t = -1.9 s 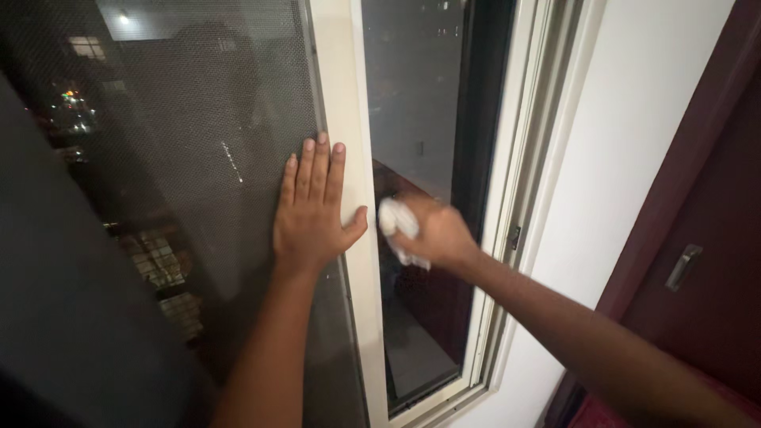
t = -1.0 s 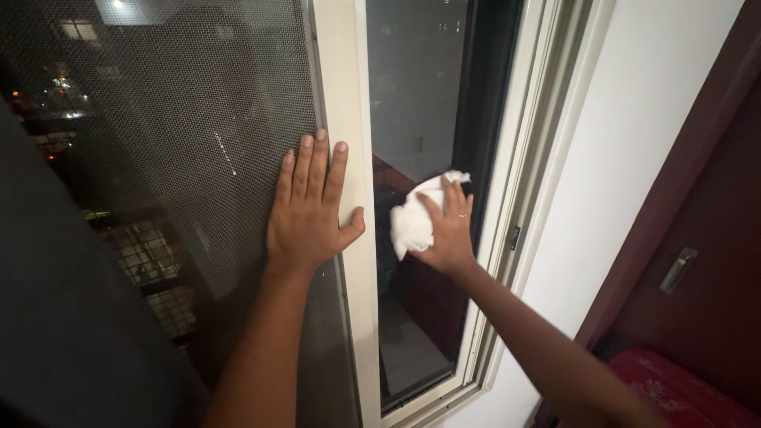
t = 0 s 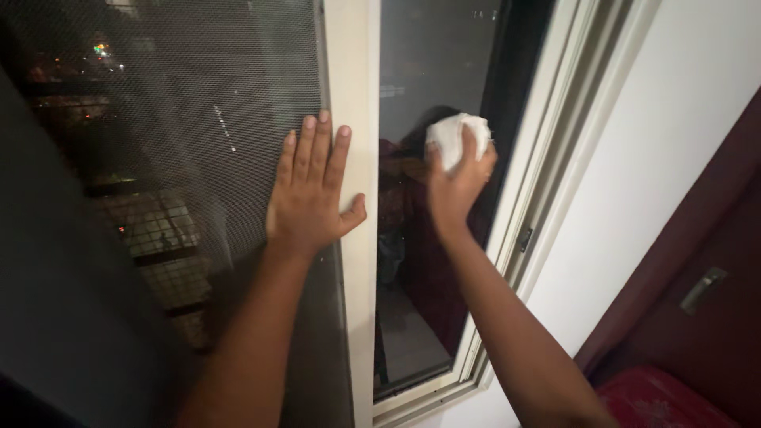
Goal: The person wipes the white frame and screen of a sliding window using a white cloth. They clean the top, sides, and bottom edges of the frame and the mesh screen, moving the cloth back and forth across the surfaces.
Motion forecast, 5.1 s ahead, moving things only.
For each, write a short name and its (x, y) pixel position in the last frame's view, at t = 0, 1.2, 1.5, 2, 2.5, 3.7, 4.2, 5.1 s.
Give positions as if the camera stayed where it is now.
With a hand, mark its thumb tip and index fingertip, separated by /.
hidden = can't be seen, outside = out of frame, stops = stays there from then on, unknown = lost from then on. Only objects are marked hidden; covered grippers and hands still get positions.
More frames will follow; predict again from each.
white cloth: (455, 139) (393, 214) (440, 174) (412, 235) (428, 165) (292, 200) (384, 172) (564, 138)
white-framed sliding mesh screen: (228, 178) (225, 161) (219, 161) (219, 175) (208, 161) (193, 160) (273, 164) (458, 144)
left hand: (359, 191)/(341, 126) (368, 206)/(332, 159) (361, 206)/(326, 159) (353, 208)/(318, 155) (351, 204)/(319, 153) (359, 245)/(321, 208) (417, 234)/(390, 175) (450, 146)/(475, 98)
right hand: (436, 149)/(466, 126) (394, 246)/(384, 215) (442, 199)/(449, 163) (427, 261)/(404, 243) (425, 188)/(434, 155) (306, 228)/(275, 165) (400, 193)/(382, 131) (570, 157)/(585, 106)

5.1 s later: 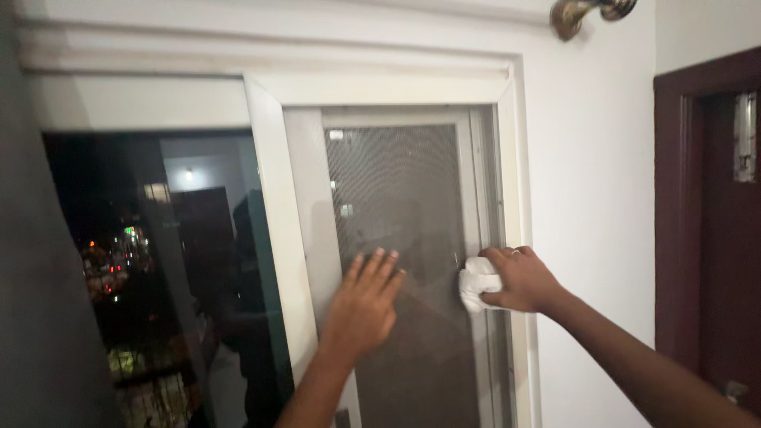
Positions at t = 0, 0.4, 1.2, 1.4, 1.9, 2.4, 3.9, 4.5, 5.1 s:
white cloth: (479, 284) (403, 215) (337, 59) (302, 67) (377, 74) (451, 67) (292, 66) (317, 71) (431, 51)
white-framed sliding mesh screen: (398, 303) (431, 165) stops
gray curtain: (30, 273) (30, 273) (30, 273) (30, 273) (30, 273) hidden outside outside outside
left hand: (388, 308)/(398, 272) (310, 213)/(310, 161) (274, 110)/(241, 56) (264, 107)/(239, 56) (261, 111)/(234, 59) (283, 121)/(204, 79) outside (129, 116)/(80, 6) (291, 114)/(237, 53)
right hand: (487, 299)/(486, 258) (412, 239)/(411, 183) (337, 81)/(352, 27) (286, 83)/(309, 39) (365, 98)/(373, 50) (447, 71)/(459, 43) (282, 100)/(276, 48) (319, 96)/(303, 47) (431, 53)/(435, 27)

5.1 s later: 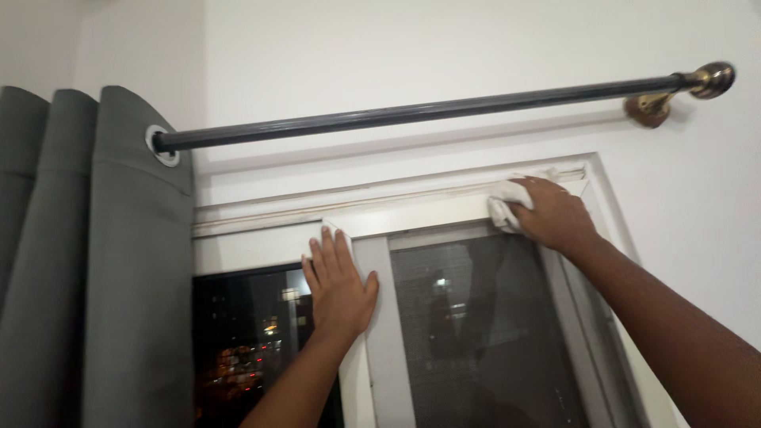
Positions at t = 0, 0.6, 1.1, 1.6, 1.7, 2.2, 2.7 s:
white cloth: (511, 202) (358, 218) (344, 228) (496, 211) (533, 207) (489, 213) (383, 234)
left hand: (375, 273)/(335, 231) (367, 267)/(334, 244) (365, 271)/(328, 245) (363, 272)/(330, 245) stops
right hand: (510, 205)/(513, 182) (342, 226)/(361, 203) (340, 233)/(357, 211) (481, 206)/(503, 186) (515, 200)/(542, 184) (475, 206)/(503, 189) (370, 235)/(388, 218)

